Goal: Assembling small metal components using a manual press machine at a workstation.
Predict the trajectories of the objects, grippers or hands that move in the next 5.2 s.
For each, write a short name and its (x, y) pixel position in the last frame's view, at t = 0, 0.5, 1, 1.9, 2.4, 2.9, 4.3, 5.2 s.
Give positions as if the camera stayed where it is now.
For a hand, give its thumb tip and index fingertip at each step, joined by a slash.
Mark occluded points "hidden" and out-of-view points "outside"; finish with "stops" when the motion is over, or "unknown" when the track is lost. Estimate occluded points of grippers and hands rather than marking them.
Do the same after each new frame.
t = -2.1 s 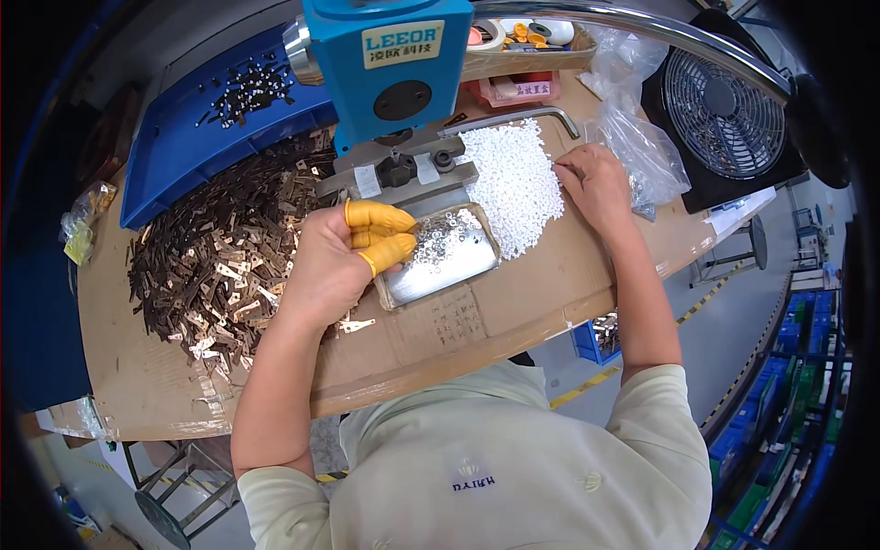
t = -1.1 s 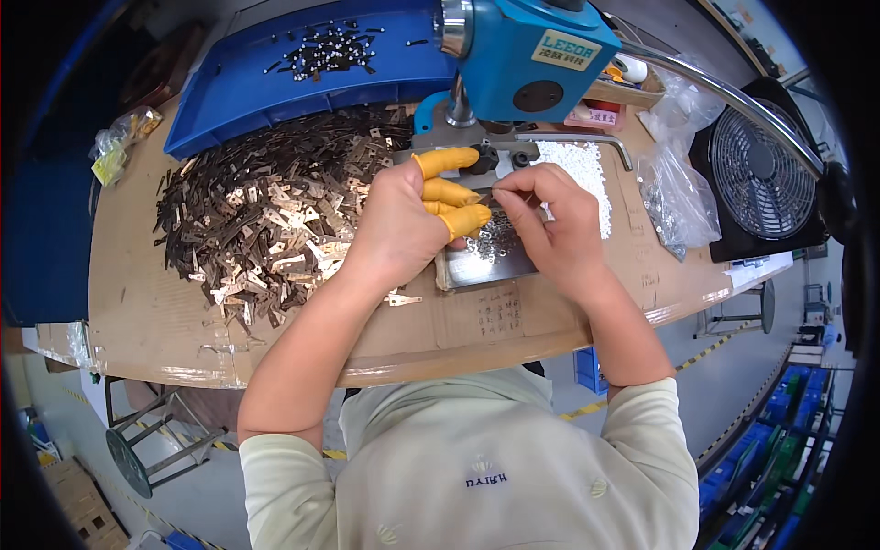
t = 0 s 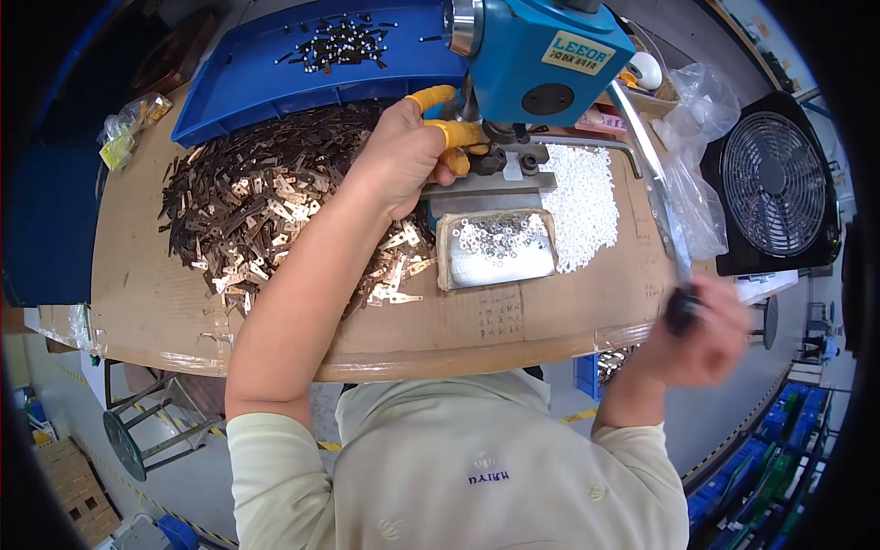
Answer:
chrome press lever with black knob: (657, 186) (774, 134) (774, 134) (774, 134) (774, 134) (774, 134) (683, 186) (753, 112)
thin copper strip: hidden hidden hidden hidden (467, 218) (497, 192) (482, 149) hidden
left hand: (469, 127)/(462, 109) (374, 112)/(344, 63) (362, 184)/(368, 153) (475, 213)/(481, 192) (469, 200)/(476, 188) (471, 208)/(474, 170) (458, 124)/(451, 107) (362, 170)/(359, 144)
right hand: (693, 323)/(698, 312) (509, 280)/(514, 269) (525, 220)/(522, 213) (490, 235)/(491, 214) (619, 193)/(619, 189) (536, 198)/(529, 189) (754, 340)/(757, 316) (514, 174)/(514, 173)

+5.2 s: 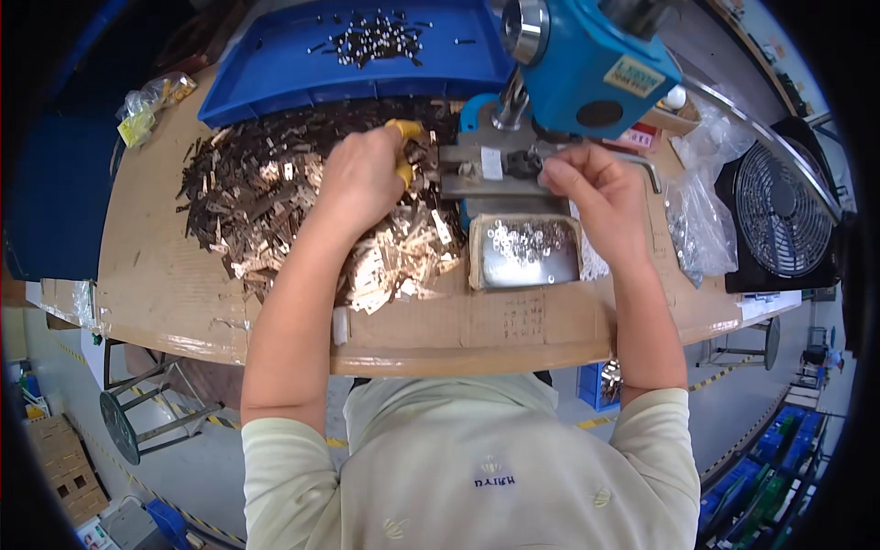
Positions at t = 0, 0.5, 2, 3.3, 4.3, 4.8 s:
thin copper strip: hidden (483, 155) hidden (476, 184) (499, 199) (511, 207)
left hand: (399, 161)/(397, 136) (472, 165)/(475, 147) (494, 187)/(506, 173) (475, 191)/(479, 169) (509, 228)/(518, 209) (499, 219)/(509, 201)
right hand: (552, 180)/(552, 178) (564, 280)/(564, 276) outside outside/(359, 528) (644, 205)/(645, 202) (639, 205)/(636, 202)

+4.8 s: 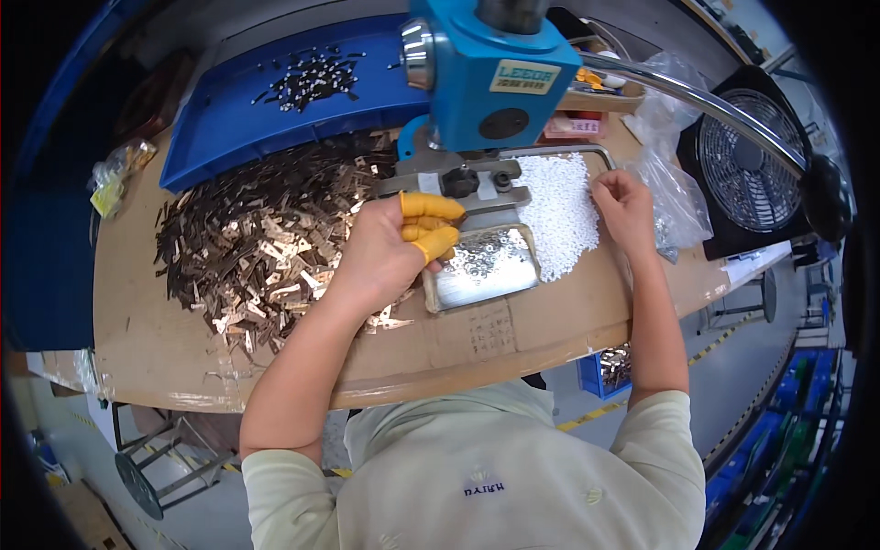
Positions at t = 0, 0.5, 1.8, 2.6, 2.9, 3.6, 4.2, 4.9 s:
chrome press lever with black knob: (729, 114) (729, 114) (608, 192) (731, 107) stops
thin copper strip: (455, 227) (461, 223) (453, 172) hidden hidden hidden hidden hidden
left hand: (445, 242)/(453, 221) (451, 240)/(444, 193) (434, 160)/(423, 134) (335, 227)/(347, 194) (344, 214)/(364, 172) (336, 190)/(328, 148) (439, 223)/(436, 179) (450, 239)/(457, 210)
right hand: (595, 192)/(593, 190) (479, 223)/(474, 214) (667, 323)/(651, 286) (521, 286)/(530, 255) (531, 274)/(538, 263) (434, 174)/(441, 181) (447, 236)/(444, 229) (595, 196)/(594, 191)

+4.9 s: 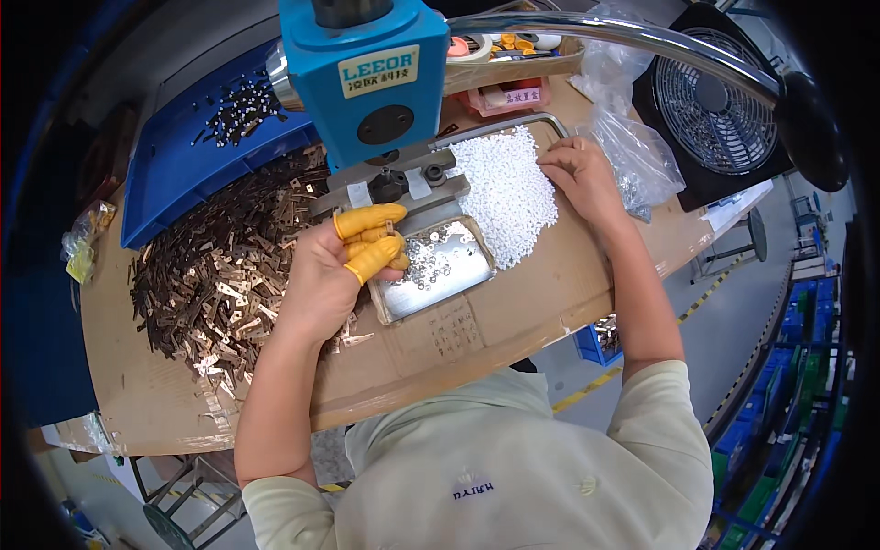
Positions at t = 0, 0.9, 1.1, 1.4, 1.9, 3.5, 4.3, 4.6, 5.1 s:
thin copper strip: (395, 230) (406, 224) (411, 221) (415, 219) (398, 185) hidden hidden hidden hidden
thin copper strip: hidden hidden hidden hidden hidden hidden (341, 217) (366, 219) (416, 274)
left hand: (393, 246)/(397, 215) (403, 246)/(378, 181) (402, 245)/(376, 177) (402, 240)/(376, 170) (379, 186)/(353, 150) (291, 240)/(295, 210) (320, 210)/(296, 160) (343, 213)/(323, 159) (402, 295)/(412, 278)
right hand: (553, 169)/(551, 164) (429, 226)/(426, 222) (434, 222)/(430, 219) (436, 223)/(433, 216) (466, 194)/(464, 181) (486, 278)/(481, 268) (400, 158)/(404, 166) (400, 221)/(407, 208) (530, 196)/(530, 185)

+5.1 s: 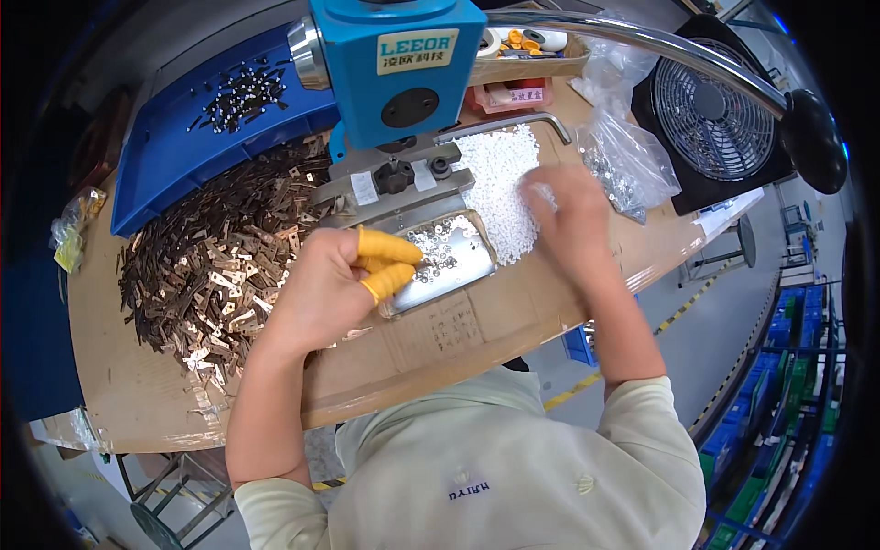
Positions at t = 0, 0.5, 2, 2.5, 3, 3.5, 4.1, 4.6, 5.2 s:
chrome press lever with black knob: (707, 60) (707, 60) (682, 77) (696, 51) stops
thin copper strip: (418, 267) (395, 237) (392, 157) hidden hidden hidden hidden hidden hidden
thin copper strip: hidden hidden hidden hidden hidden hidden hidden (369, 219) (378, 237)
left hand: (403, 288)/(413, 271) (382, 242)/(384, 224) (370, 148)/(357, 119) (323, 134)/(286, 88) (297, 191)/(274, 153) (283, 184)/(263, 148) (299, 223)/(301, 186) (336, 225)/(337, 168) (370, 256)/(371, 234)
right hand: (532, 193)/(533, 183) (550, 152)/(551, 148) (812, 270)/(824, 172) (478, 232)/(487, 203) (465, 226)/(469, 204) (472, 191)/(477, 195) (414, 165)/(418, 160) (397, 215)/(399, 211) (553, 181)/(554, 173)

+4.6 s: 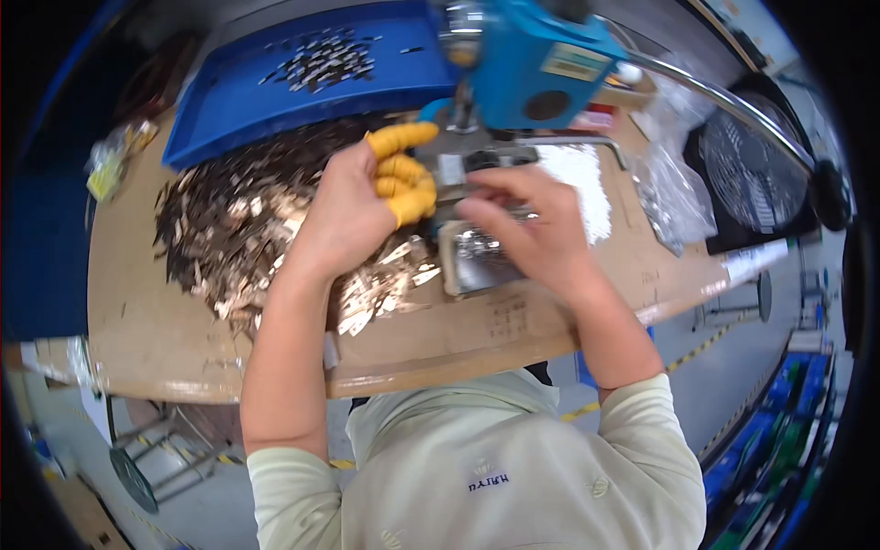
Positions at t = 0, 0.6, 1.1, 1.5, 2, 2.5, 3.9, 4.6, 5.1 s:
chrome press lever with black knob: (749, 114) (749, 114) (749, 114) (749, 114) (749, 114) (749, 114) (631, 179) (741, 105) (741, 105)
thin copper strip: (448, 201) (449, 220) (457, 215) (462, 216) (462, 195) (476, 197) (471, 150) hidden hidden
left hand: (417, 200)/(424, 147) (439, 236)/(443, 216) (446, 230)/(451, 214) (447, 225)/(453, 212) (453, 213)/(455, 193) (458, 212)/(449, 161) (456, 137)/(439, 116) (365, 199)/(367, 163) (372, 186)/(371, 150)
right hand: (478, 201)/(481, 199) (608, 201)/(609, 194) (596, 176)/(596, 173) (602, 174)/(602, 169) (605, 170)/(606, 165) (504, 201)/(498, 192) (665, 285)/(679, 264) (508, 176)/(510, 171) (499, 161)/(495, 153)

